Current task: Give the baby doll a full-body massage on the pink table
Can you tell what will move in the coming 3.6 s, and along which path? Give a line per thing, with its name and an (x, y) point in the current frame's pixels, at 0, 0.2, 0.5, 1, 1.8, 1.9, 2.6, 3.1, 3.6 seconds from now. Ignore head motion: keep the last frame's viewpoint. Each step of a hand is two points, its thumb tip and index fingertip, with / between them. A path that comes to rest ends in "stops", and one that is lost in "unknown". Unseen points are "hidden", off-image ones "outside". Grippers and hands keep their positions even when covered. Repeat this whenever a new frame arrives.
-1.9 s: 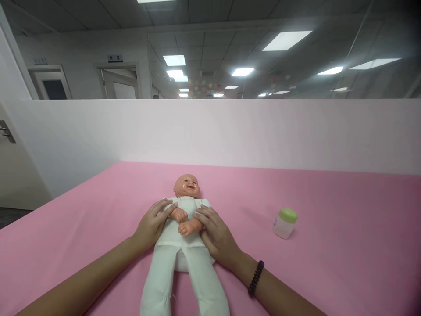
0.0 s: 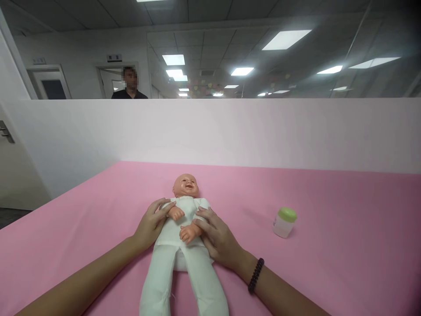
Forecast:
left hand: (165, 214)/(174, 203) (165, 214)/(175, 203) (160, 206)/(160, 192) (148, 205)/(145, 201) (159, 203)/(155, 193) (162, 206)/(161, 196) (165, 214)/(173, 203) (153, 200)/(145, 196) unknown
right hand: (205, 232)/(193, 223) (204, 232)/(192, 223) (214, 216)/(221, 200) (234, 204)/(244, 200) (208, 220)/(214, 203) (206, 224)/(206, 208) (206, 229)/(196, 217) (225, 204)/(236, 195) (234, 208)/(236, 206)

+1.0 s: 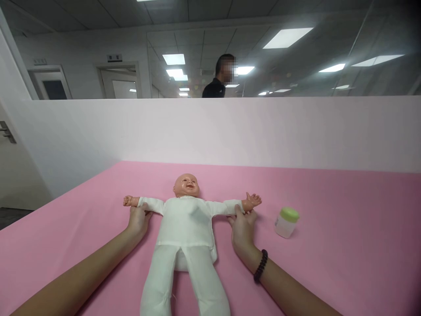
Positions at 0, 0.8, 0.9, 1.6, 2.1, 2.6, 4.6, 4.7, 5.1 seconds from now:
left hand: (148, 205)/(146, 201) (159, 203)/(156, 193) (163, 206)/(161, 196) (166, 213)/(174, 203) (153, 200)/(145, 195) unknown
right hand: (235, 204)/(245, 200) (209, 220)/(215, 203) (207, 224)/(207, 208) (207, 229)/(197, 217) (226, 204)/(238, 195) (235, 207)/(238, 206) unknown

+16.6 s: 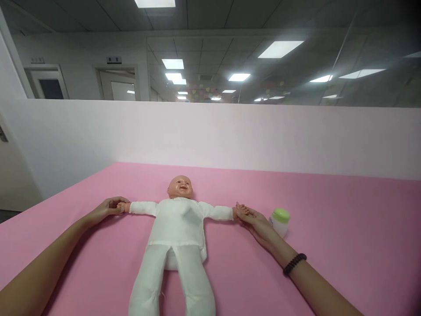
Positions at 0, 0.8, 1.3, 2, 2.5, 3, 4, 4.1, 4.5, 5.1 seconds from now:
left hand: (126, 209)/(130, 204) (127, 199)/(130, 197) (145, 195)/(143, 193) (156, 193)/(151, 186) (158, 196)/(155, 188) (161, 198)/(165, 200) (150, 206)/(152, 195) (148, 209)/(152, 199) (143, 220)/(152, 213) (145, 224)/(154, 225)
right hand: (238, 211)/(235, 207) (237, 210)/(236, 205) (232, 209)/(232, 204) (213, 197)/(219, 192) (207, 197)/(209, 190) (206, 200)/(207, 193) (225, 206)/(219, 194) (226, 215)/(219, 200) (228, 235)/(217, 223) (223, 239)/(210, 232)

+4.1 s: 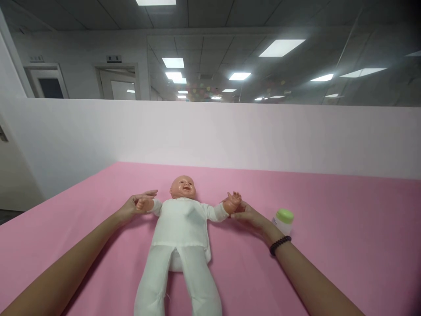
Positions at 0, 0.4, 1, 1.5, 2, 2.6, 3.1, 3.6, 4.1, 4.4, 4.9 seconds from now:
left hand: (151, 210)/(155, 199) (146, 221)/(155, 213) (148, 224)/(157, 226) (150, 209)/(156, 200) (153, 196)/(147, 194) (158, 198)/(154, 192) (158, 199)/(159, 194) (152, 193)/(149, 188) (150, 207)/(153, 195) (148, 214)/(151, 203) (146, 228)/(158, 227)
right hand: (230, 215)/(222, 200) (232, 235)/(220, 223) (226, 240)/(213, 233) (219, 226)/(210, 213) (217, 197)/(219, 197) (214, 199)/(214, 197) (214, 199)/(212, 196) (220, 194)/(219, 192) (225, 223)/(216, 211) (225, 234)/(214, 224) (226, 242)/(211, 234)

